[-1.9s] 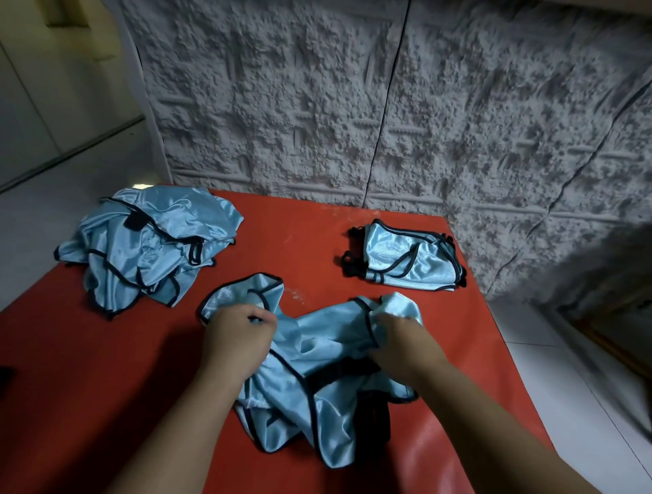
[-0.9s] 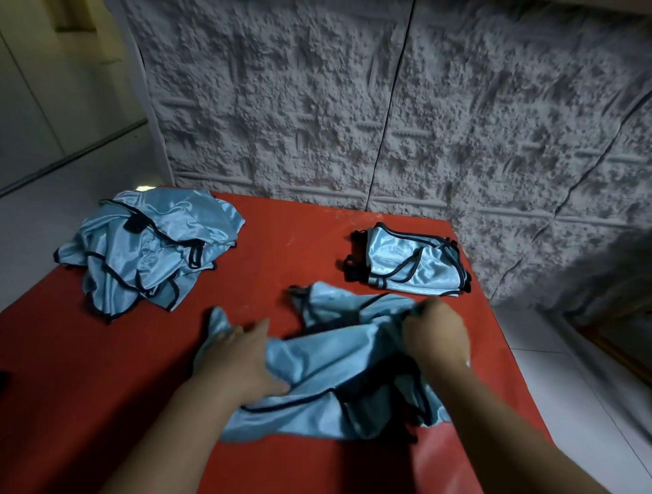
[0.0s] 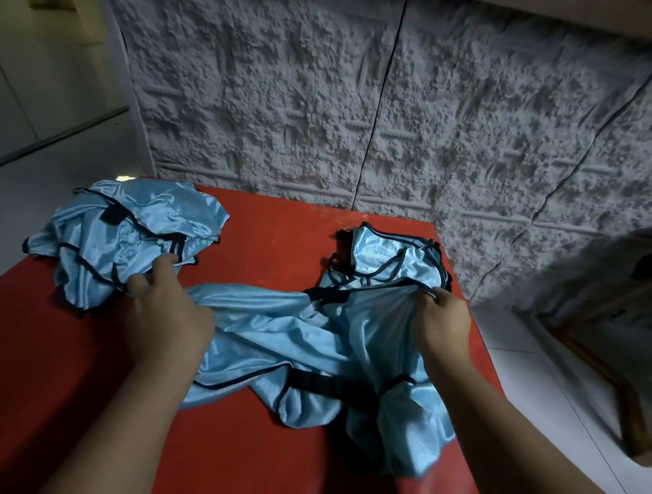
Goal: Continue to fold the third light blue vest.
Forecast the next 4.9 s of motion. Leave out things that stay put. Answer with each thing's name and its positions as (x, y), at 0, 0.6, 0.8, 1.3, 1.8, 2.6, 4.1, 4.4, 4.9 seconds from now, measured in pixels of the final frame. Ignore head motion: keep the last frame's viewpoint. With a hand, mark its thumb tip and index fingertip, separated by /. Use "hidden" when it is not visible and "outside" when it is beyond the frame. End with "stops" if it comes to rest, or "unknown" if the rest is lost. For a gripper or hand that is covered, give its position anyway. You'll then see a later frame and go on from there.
light blue vest with black trim: (321, 351) (314, 361) (300, 356) (288, 341) (284, 344) (281, 354) (294, 327) (285, 323) (275, 314)
left hand: (188, 310)/(177, 264) (334, 329)/(328, 312) (283, 310)/(285, 295) (253, 265)/(227, 278) (264, 312)/(263, 315) (268, 340)/(232, 311) (333, 381)/(337, 367) (372, 383)/(359, 366) (323, 326)/(325, 325)
right hand: (425, 301)/(425, 316) (357, 321)/(344, 313) (374, 377)/(376, 364) (372, 292)/(365, 295) (338, 365)/(345, 332) (379, 345)/(388, 347) (395, 372)/(411, 377) (379, 346)/(375, 345) (364, 306)/(366, 311)

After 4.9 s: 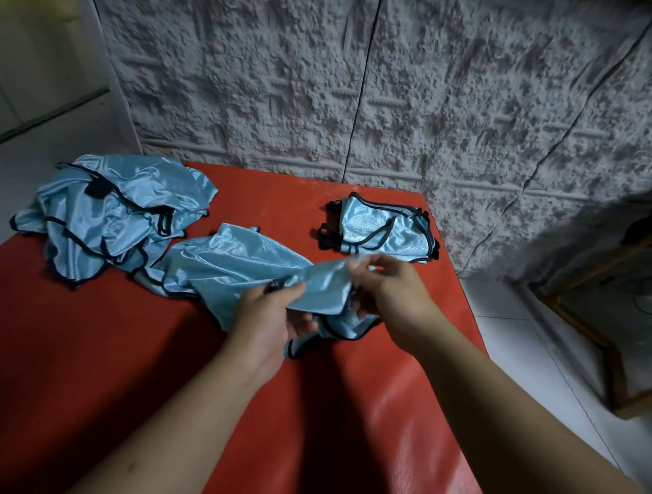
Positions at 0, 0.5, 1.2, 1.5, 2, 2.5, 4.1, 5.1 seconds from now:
light blue vest with black trim: (260, 277) (300, 292) (320, 263) (324, 268) (318, 283) (313, 334) (303, 367) (300, 382)
left hand: (307, 287)/(309, 286) (297, 249)/(309, 272) (245, 287)/(253, 259) (221, 300)/(212, 271) (223, 304)/(235, 288) (26, 63)/outside (242, 357)/(236, 357) (235, 440)/(231, 439)
right hand: (347, 267)/(349, 273) (363, 243)/(362, 255) (437, 188)/(432, 192) (469, 181)/(464, 186) (457, 194)/(453, 195) (643, 26)/(625, 14) (410, 397)/(428, 403) (382, 460)/(413, 483)

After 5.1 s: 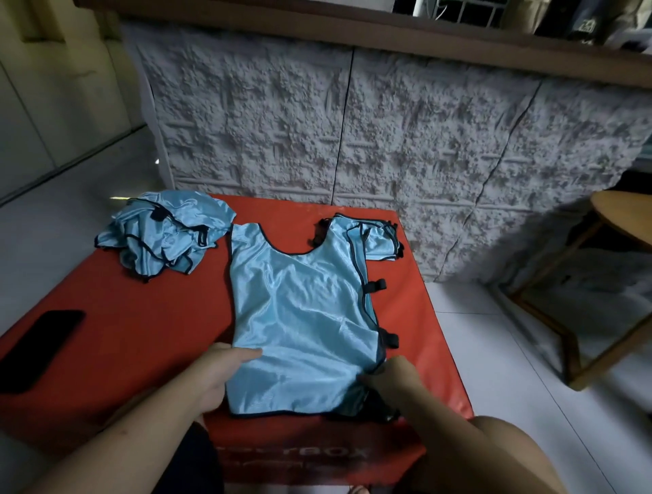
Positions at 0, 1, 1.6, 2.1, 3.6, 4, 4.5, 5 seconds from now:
light blue vest with black trim: (304, 326) (303, 328) (293, 332) (290, 339) (276, 365) (276, 350) (277, 364) (300, 322)
left hand: (266, 354)/(263, 358) (250, 373)/(242, 372) (208, 385)/(207, 376) (177, 381)/(181, 373) (116, 437)/(155, 389) (138, 347)/(151, 344) (115, 329)/(135, 331) (196, 273)/(200, 274)
right hand: (358, 375)/(378, 388) (384, 389)/(388, 392) (407, 396)/(404, 365) (417, 399)/(404, 386) (507, 479)/(484, 439) (413, 375)/(389, 349) (465, 358)/(446, 366) (386, 278)/(386, 290)

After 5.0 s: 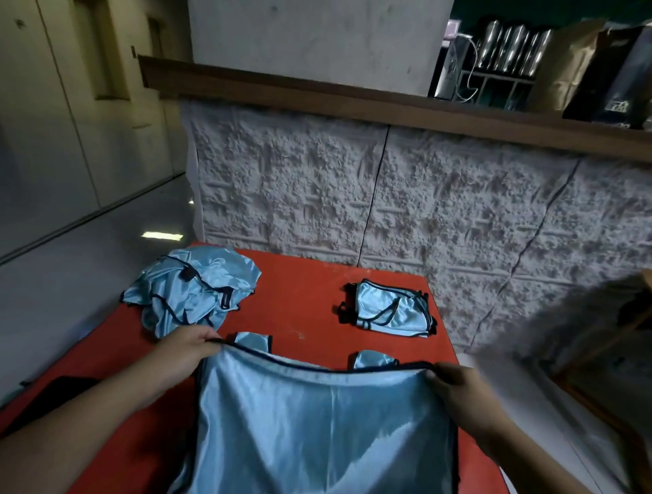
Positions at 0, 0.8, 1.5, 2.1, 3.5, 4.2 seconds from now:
light blue vest with black trim: (326, 423) (317, 410) (319, 415) (324, 409) (327, 415) (321, 427)
left hand: (218, 352)/(222, 356) (295, 386)/(292, 362) (288, 369)/(268, 340) (315, 401)/(297, 374) (282, 397)/(286, 353) outside/(287, 469)
right hand: (425, 374)/(425, 387) (349, 389)/(350, 358) (370, 377)/(385, 357) (405, 391)/(416, 384) (418, 423)/(428, 424) (425, 434)/(422, 430)

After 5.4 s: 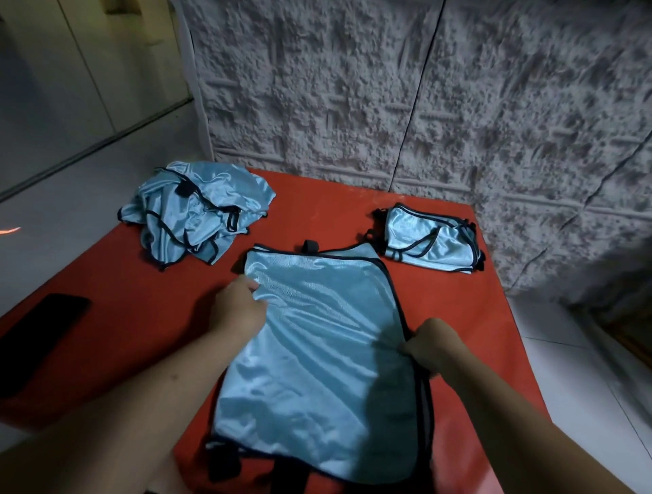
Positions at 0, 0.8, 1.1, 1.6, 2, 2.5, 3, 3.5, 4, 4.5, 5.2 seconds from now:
light blue vest with black trim: (324, 362) (322, 371) (326, 385) (316, 414) (332, 366) (326, 333) (329, 330) (341, 337) (340, 338) (365, 341) (343, 347)
left hand: (264, 300)/(256, 286) (262, 441)/(236, 403) outside/(265, 389) outside (252, 334)/(256, 336) (267, 277)/(262, 278) (321, 313)/(298, 276) (324, 313)/(303, 277) (329, 326)/(323, 289) (352, 327)/(348, 295) (343, 334)/(339, 289)
right hand: (401, 349)/(418, 355) (422, 402)/(424, 407) (430, 451)/(416, 415) outside (411, 336)/(417, 342) (398, 269)/(406, 269) (351, 322)/(369, 289) (401, 320)/(423, 313) (394, 321)/(399, 330) (427, 315)/(427, 321) (349, 262)/(359, 283)

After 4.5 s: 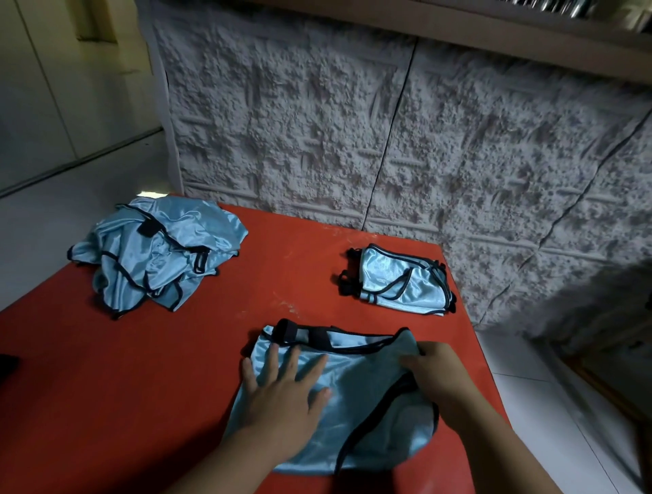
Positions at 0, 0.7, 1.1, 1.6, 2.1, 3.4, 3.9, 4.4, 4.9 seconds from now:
light blue vest with black trim: (341, 397) (315, 406) (289, 398) (281, 394) (289, 376) (307, 378) (329, 376) (398, 280) (407, 272)
left hand: (328, 382)/(324, 345) (318, 390)/(314, 337) (290, 380)/(294, 337) (250, 326)/(249, 323) (265, 343)/(253, 336) (268, 359)/(243, 354) (300, 374)/(292, 357) (361, 283)/(354, 262) (374, 268)/(356, 244)
right hand: (404, 365)/(404, 372) (324, 312)/(336, 335) (270, 318)/(290, 350) (296, 357)/(309, 370) (222, 427)/(223, 411) (353, 364)/(365, 377) (372, 376)/(368, 378) (439, 296)/(431, 282) (445, 286)/(447, 284)

